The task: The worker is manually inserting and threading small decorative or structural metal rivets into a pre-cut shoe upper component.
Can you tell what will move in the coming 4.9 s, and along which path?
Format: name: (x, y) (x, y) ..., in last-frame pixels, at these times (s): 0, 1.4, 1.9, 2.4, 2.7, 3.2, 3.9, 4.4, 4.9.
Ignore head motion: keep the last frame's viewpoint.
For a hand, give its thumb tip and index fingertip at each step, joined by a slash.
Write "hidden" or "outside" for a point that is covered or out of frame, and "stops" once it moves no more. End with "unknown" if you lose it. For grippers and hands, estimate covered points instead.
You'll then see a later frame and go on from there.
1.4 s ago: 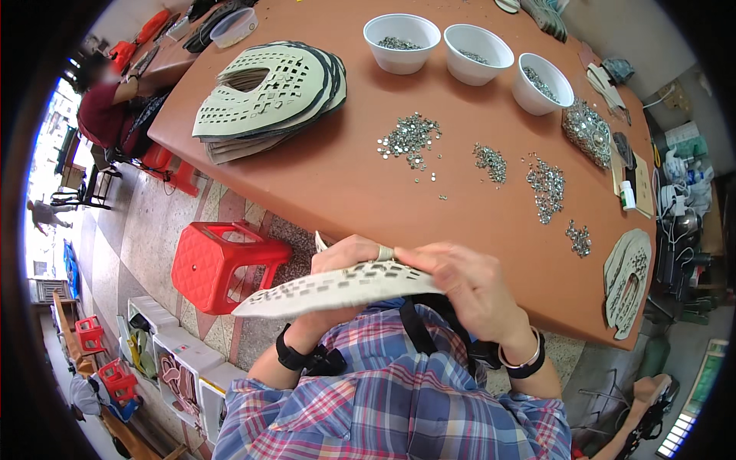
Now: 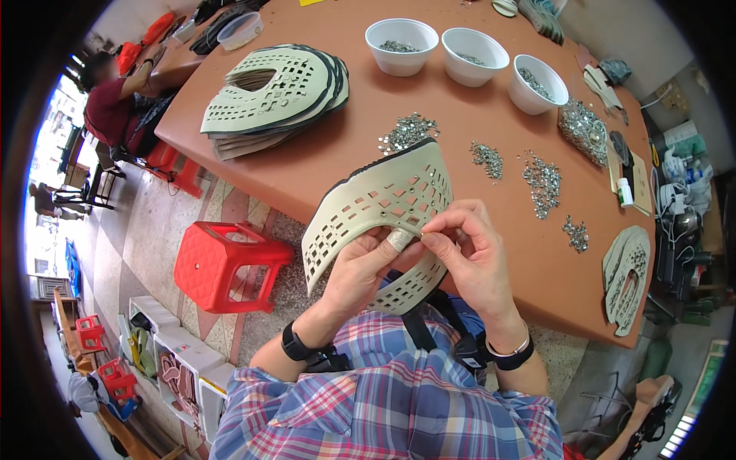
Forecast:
beige perforated shoe upper: (385, 205) (381, 212) (380, 227) (378, 220) (374, 225) (387, 286) (381, 311) (382, 317) (364, 279)
left hand: (396, 234)/(410, 213) (406, 249)/(410, 224) (391, 246)/(395, 223) (394, 257)/(389, 223) (372, 244)/(364, 221) (382, 283)/(380, 271) (391, 294)/(395, 274) (396, 296)/(400, 277) (386, 259)/(389, 241)
right hand: (428, 238)/(428, 231) (423, 234)/(438, 207) (418, 240)/(440, 195) (409, 239)/(425, 202) (437, 218)/(433, 190) (448, 155)/(450, 152) (417, 273)/(411, 265) (418, 274)/(411, 267) (408, 274)/(402, 252)

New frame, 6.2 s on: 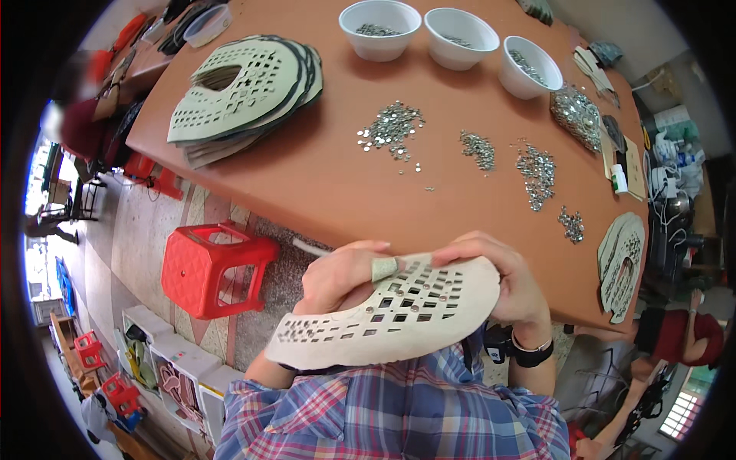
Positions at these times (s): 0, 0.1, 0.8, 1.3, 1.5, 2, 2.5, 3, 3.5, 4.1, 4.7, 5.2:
beige perforated shoe upper: (397, 310) (397, 313) (379, 216) (389, 218) (396, 218) (404, 216) (406, 212) (372, 224) (271, 216) (310, 268) (353, 313) (367, 316)
left hand: (388, 284)/(393, 267) (393, 297)/(390, 272) (373, 243)/(386, 227) (405, 254)/(394, 207) (409, 253)/(404, 210) (417, 251)/(421, 226) (415, 257)/(416, 236) (378, 249)/(373, 219) (273, 229)/(269, 211) (303, 275)/(279, 252) (374, 313)/(368, 287) (376, 308)/(377, 282)
right hand: (456, 278)/(441, 250) (452, 280)/(439, 257) (487, 176)/(493, 177) (462, 245)/(458, 231) (451, 247)/(448, 230) (446, 248)/(448, 239) (445, 245)/(447, 239) (406, 252)/(420, 240) unknown

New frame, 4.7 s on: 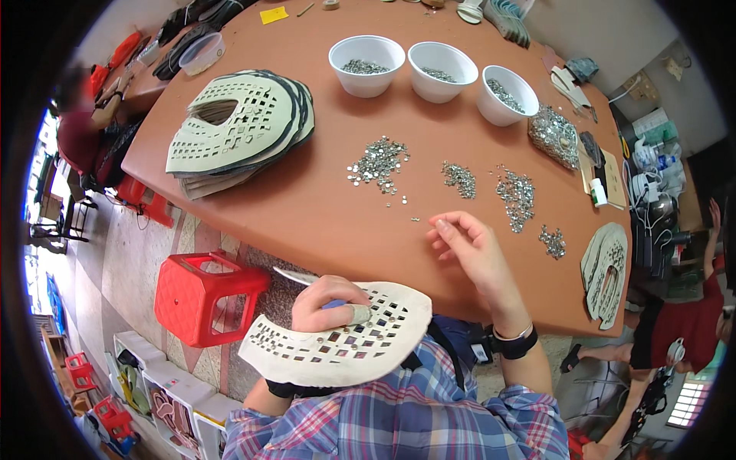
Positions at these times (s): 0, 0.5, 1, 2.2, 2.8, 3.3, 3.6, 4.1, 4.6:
beige perforated shoe upper: (351, 336) (363, 338) (364, 339) (368, 344) (368, 344) (358, 345) (356, 344) (352, 342) (341, 326)
small metal rivet: (417, 219) (415, 220) (415, 222) (428, 249) (410, 272) (386, 301) (383, 302) (381, 301) hidden
left hand: (369, 336)/(364, 312) (371, 331)/(371, 307) (375, 327)/(372, 308) (383, 334)/(379, 311) (381, 328)/(379, 309) (380, 321)/(383, 306) (377, 323)/(377, 304) (374, 328)/(374, 305) (370, 317)/(366, 289)
right hand: (452, 215)/(431, 223) (425, 221)/(425, 219) (426, 224)/(426, 222) (438, 247)/(438, 243) (432, 251)/(433, 244) (399, 303)/(394, 298) (396, 304)/(389, 299) (391, 304)/(382, 299) (403, 308)/(385, 294)

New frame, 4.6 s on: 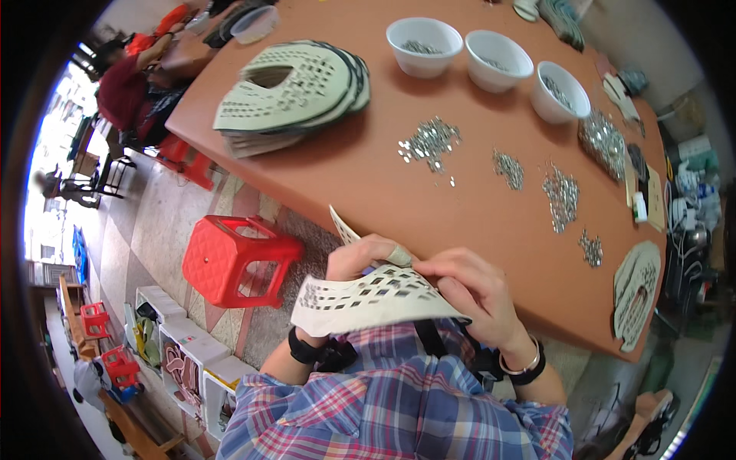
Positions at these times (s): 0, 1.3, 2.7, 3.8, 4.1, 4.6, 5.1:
beige perforated shoe upper: (377, 297) (362, 208) (392, 214) (413, 207) (411, 204) (386, 214) (372, 292)
left hand: (408, 292)/(408, 264) (357, 223)/(361, 198) (399, 243)/(402, 200) (425, 225)/(439, 219) (432, 233)/(441, 218) (407, 241)/(406, 217) (416, 288)/(420, 260)
right hand: (442, 288)/(426, 271) (500, 201)/(501, 196) (500, 182)/(504, 179) (458, 228)/(459, 220) (451, 227)/(454, 220) (444, 209)/(451, 200) (462, 185)/(464, 185)

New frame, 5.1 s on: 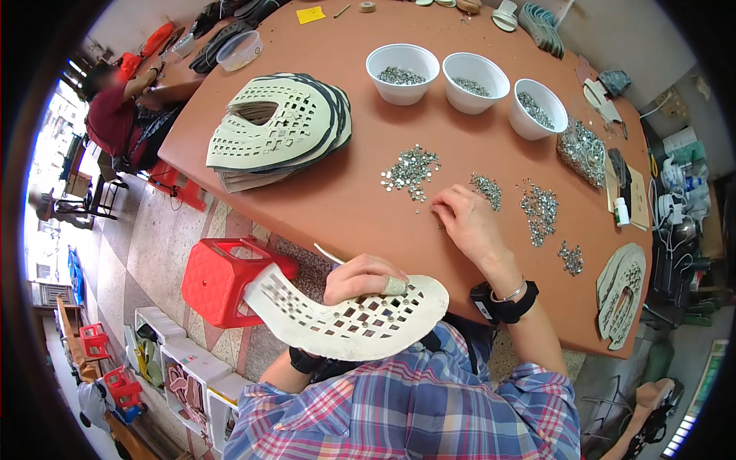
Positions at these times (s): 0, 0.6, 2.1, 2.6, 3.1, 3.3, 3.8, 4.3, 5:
beige perforated shoe upper: (359, 317) (379, 325) (342, 234) (362, 223) (370, 227) (359, 230) (346, 230) (340, 294) (370, 333)
left hand: (399, 312)/(399, 287) (397, 317)/(399, 283) (358, 239)/(371, 231) (387, 245)/(397, 231) (404, 256)/(410, 236) (398, 257)/(401, 236) (393, 261)/(387, 237) (388, 288)/(380, 272) (394, 309)/(399, 286)
right hand: (440, 205)/(442, 205) (426, 228)/(424, 224) (482, 191)/(485, 190) (438, 239)/(436, 235) (420, 246)/(422, 239) (412, 239)/(416, 226) (399, 242)/(406, 225) (480, 204)/(485, 200) (413, 286)/(410, 281)

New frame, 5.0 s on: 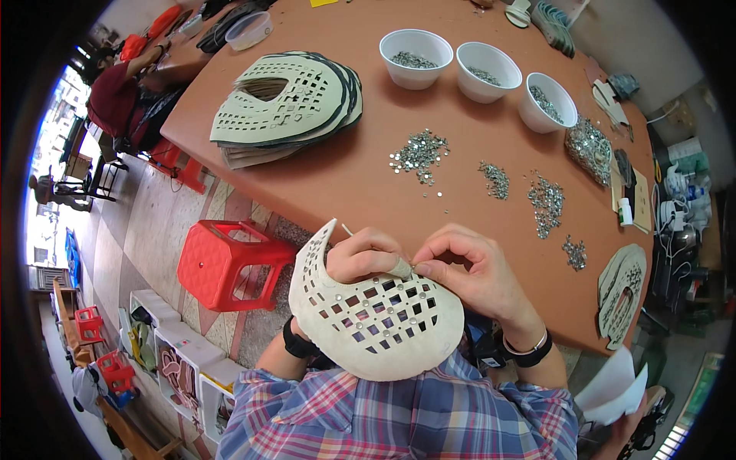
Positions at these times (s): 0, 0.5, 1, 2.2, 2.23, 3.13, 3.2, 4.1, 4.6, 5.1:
beige perforated shoe upper: (374, 316) (335, 258) (324, 201) (342, 178) (343, 176) (326, 183) (341, 174) (330, 181) (347, 183) (322, 185)
white paper tissue: hidden (626, 234) (598, 213) hidden hidden (671, 420) (618, 417) hidden hidden hidden
left hand: (400, 292)/(407, 267) (380, 248)/(373, 224) (336, 197)/(337, 188) (356, 191)/(358, 183) (361, 188)/(363, 180) (348, 195)/(352, 190) (361, 190)/(365, 186) (343, 188)/(344, 186) (358, 199)/(359, 191) (364, 187)/(368, 184)
right hand: (421, 268)/(418, 263) (420, 261)/(401, 238) (586, 210)/(602, 211) outside outside (598, 208)/(551, 149) (615, 226)/(571, 167) unknown

